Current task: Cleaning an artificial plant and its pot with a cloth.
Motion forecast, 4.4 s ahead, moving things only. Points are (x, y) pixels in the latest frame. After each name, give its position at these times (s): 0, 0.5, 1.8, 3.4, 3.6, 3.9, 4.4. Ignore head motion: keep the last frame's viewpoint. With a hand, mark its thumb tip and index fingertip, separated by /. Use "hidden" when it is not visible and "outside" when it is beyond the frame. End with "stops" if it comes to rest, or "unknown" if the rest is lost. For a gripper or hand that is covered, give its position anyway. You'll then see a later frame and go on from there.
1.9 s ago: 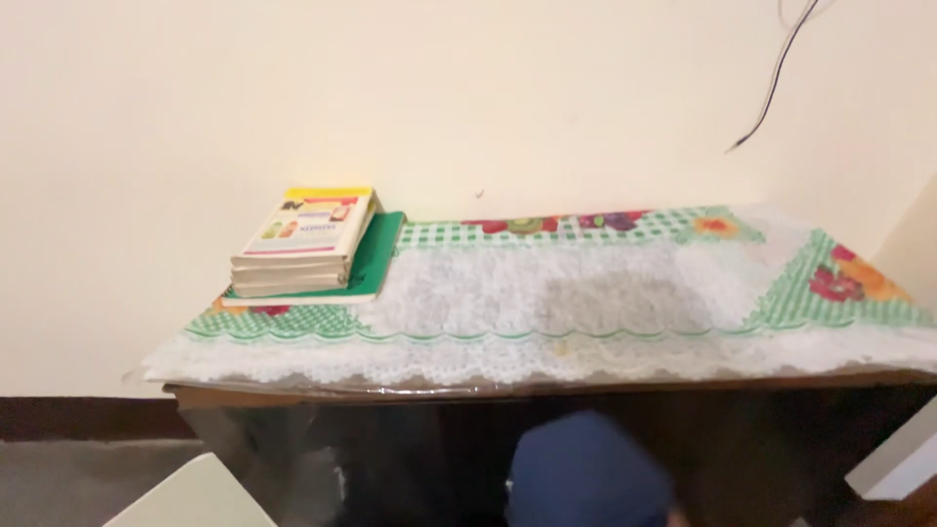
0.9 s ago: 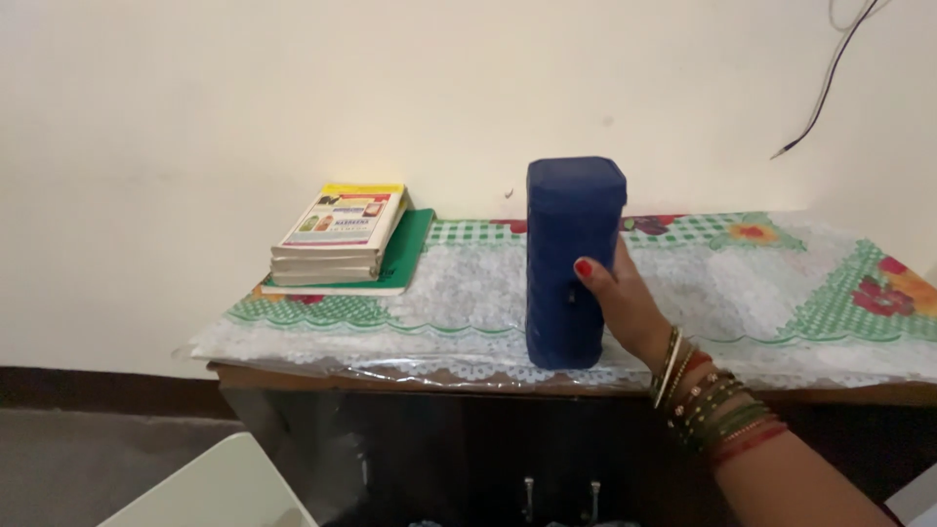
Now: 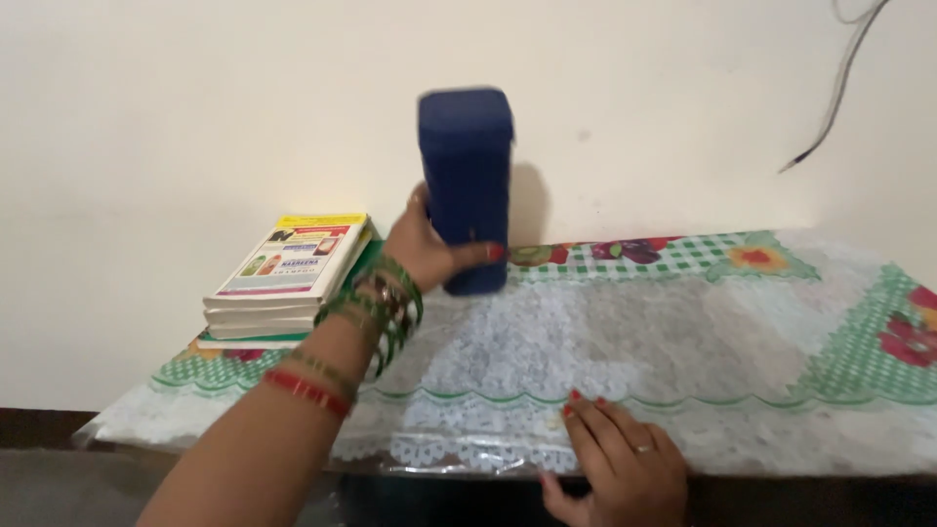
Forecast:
dark blue speaker: (467, 192) (443, 178) (438, 208) hidden hidden hidden (474, 191)
left hand: (496, 255)/(444, 186) (463, 216)/(433, 172) (449, 280)/(402, 216) outside outside outside outside
right hand: (551, 467)/(569, 411) (575, 420)/(570, 400) (521, 446)/(541, 399) unknown

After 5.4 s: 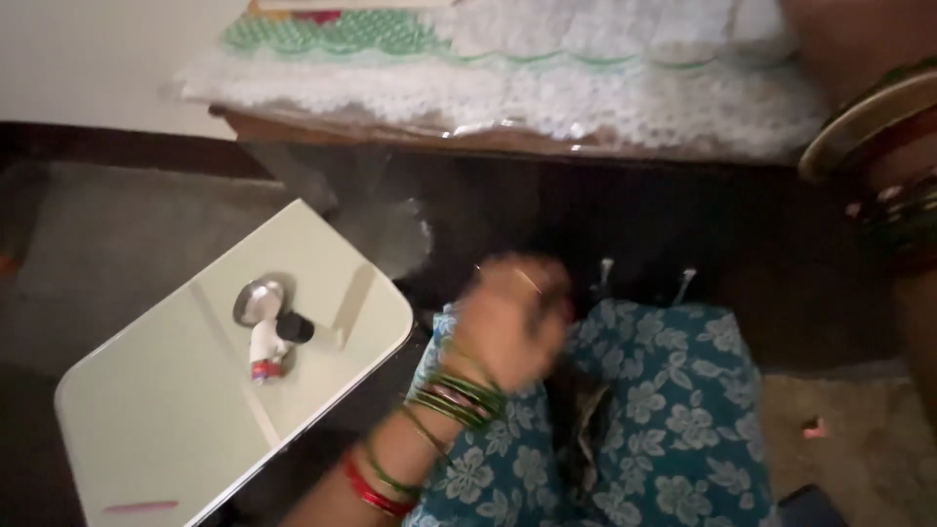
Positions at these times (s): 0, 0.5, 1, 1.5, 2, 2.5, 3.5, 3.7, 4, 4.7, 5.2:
clear bottle with black cap: (309, 331) (309, 331) (309, 331) (289, 256) (259, 143) outside outside outside outside outside outside
checkered cloth: (581, 422) (606, 406) (651, 452) hidden hidden hidden hidden hidden hidden hidden hidden
left hand: (556, 321)/(548, 295) (612, 463)/(620, 437) (544, 368)/(537, 331) (361, 319)/(315, 301) unknown

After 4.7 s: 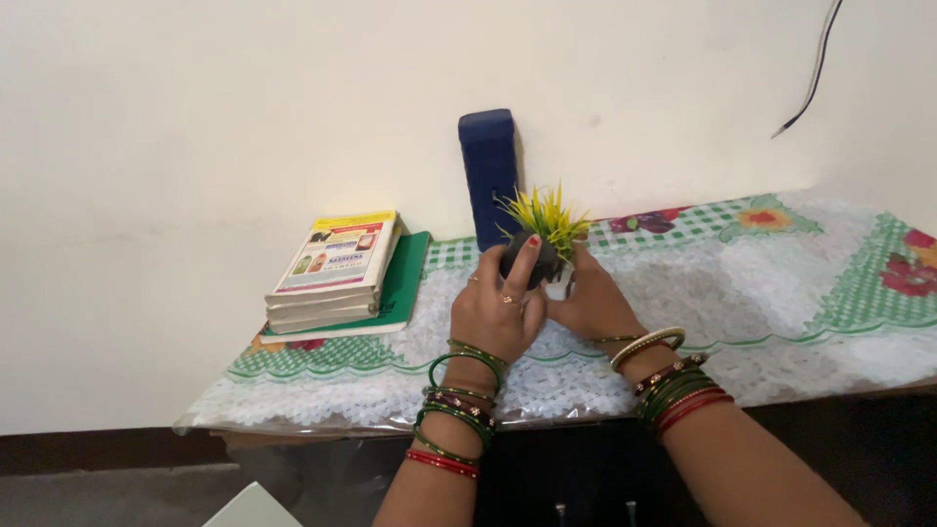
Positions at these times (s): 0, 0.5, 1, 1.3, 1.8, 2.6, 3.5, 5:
artificial plant in white pot: (549, 236) (555, 215) (554, 217) (552, 233) stops
clear bottle with black cap: (520, 271) (539, 272) (533, 274) (540, 288) (538, 295) (544, 299) (532, 297) (526, 295)
left hand: (537, 288)/(534, 239) (542, 294)/(553, 248) (539, 292)/(548, 248) (539, 301)/(573, 272) (538, 305)/(557, 283) (546, 304)/(570, 280) (550, 308)/(558, 281) (541, 305)/(544, 272)
right hand: (533, 295)/(551, 245) (539, 278)/(570, 221) (540, 275)/(581, 217) (544, 283)/(567, 240) (537, 291)/(564, 242) (544, 290)/(562, 238) (546, 288)/(563, 249) (544, 289)/(563, 252)

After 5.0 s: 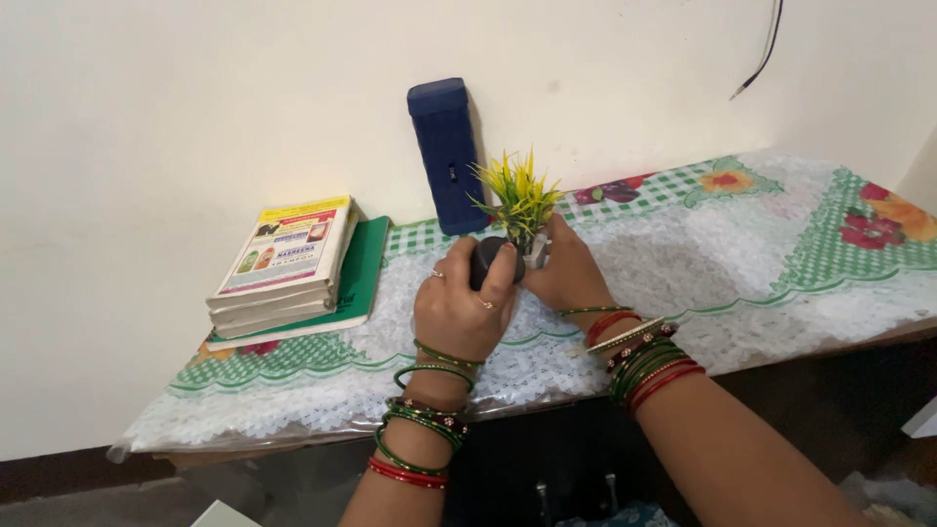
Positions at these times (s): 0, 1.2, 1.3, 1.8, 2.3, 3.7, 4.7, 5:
artificial plant in white pot: (523, 209) (524, 210) (524, 210) (523, 212) (520, 212) (502, 227) (491, 225) (575, 231)
clear bottle with black cap: (492, 271) (501, 280) (501, 280) (475, 269) (468, 267) (388, 274) (436, 298) (436, 298)
left hand: (509, 281)/(510, 245) (524, 291)/(520, 259) (521, 288)/(516, 256) (501, 276)/(492, 241) (492, 268)/(480, 237) (413, 263)/(348, 228) outside unknown
right hand: (513, 263)/(532, 223) (510, 263)/(529, 224) (510, 263)/(531, 227) (507, 267)/(533, 228) (503, 270)/(531, 228) (493, 285)/(524, 218) (483, 278)/(497, 227) (525, 289)/(547, 252)

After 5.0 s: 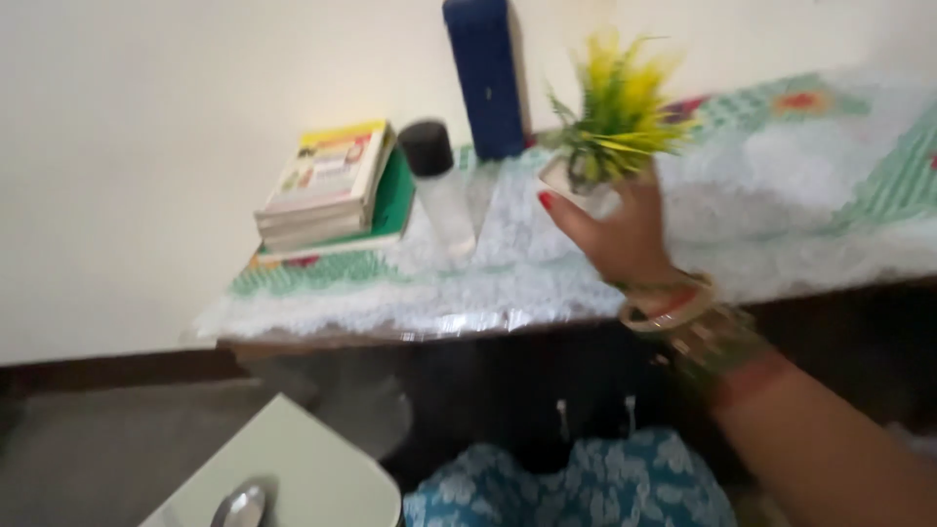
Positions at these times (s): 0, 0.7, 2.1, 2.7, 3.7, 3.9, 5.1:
artificial plant in white pot: (608, 135) outside outside outside (561, 521) (562, 519) (568, 507)
checkered cloth: hidden (466, 498) (439, 466) (481, 464) (579, 499) (532, 451) (529, 451)
right hand: (545, 204)/(572, 161) outside outside outside outside outside outside/(540, 522)

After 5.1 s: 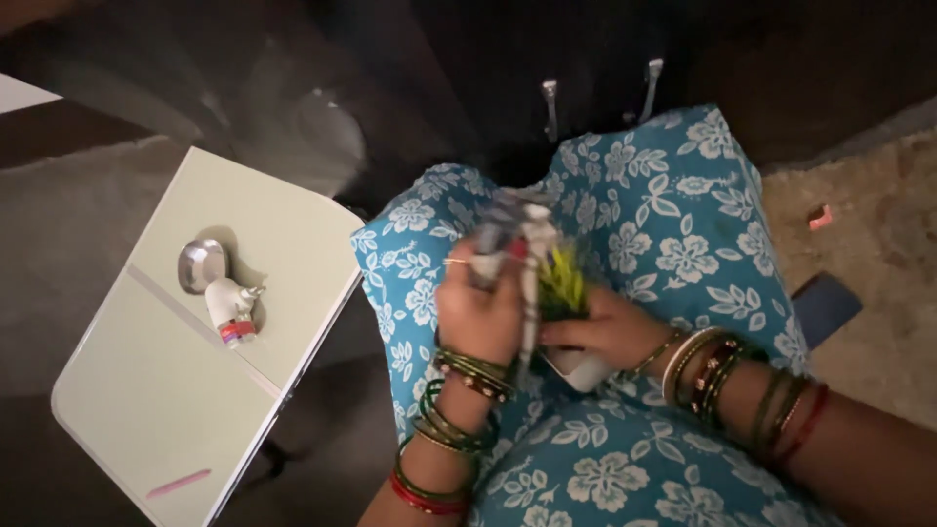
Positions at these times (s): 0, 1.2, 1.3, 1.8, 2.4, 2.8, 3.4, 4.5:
artificial plant in white pot: (565, 307) (589, 265) (585, 250) (580, 273) (590, 340) (540, 290) (553, 291) (529, 301)
checkered cloth: (512, 263) (521, 297) (543, 288) (532, 300) (544, 284) (476, 244) (493, 264) (401, 239)
left hand: (505, 257)/(487, 238) (520, 312)/(496, 270) (579, 332)/(522, 259) (540, 321)/(510, 265) (535, 295)/(526, 254) (474, 235)/(485, 221) (505, 251)/(497, 224) (413, 266)/(380, 214)
right hand: (550, 340)/(536, 326) (582, 297)/(564, 302) (587, 301)/(572, 292) (585, 291)/(563, 296) (568, 279)/(552, 280) (545, 319)/(524, 298) (548, 319)/(533, 307) (542, 325)/(537, 318)

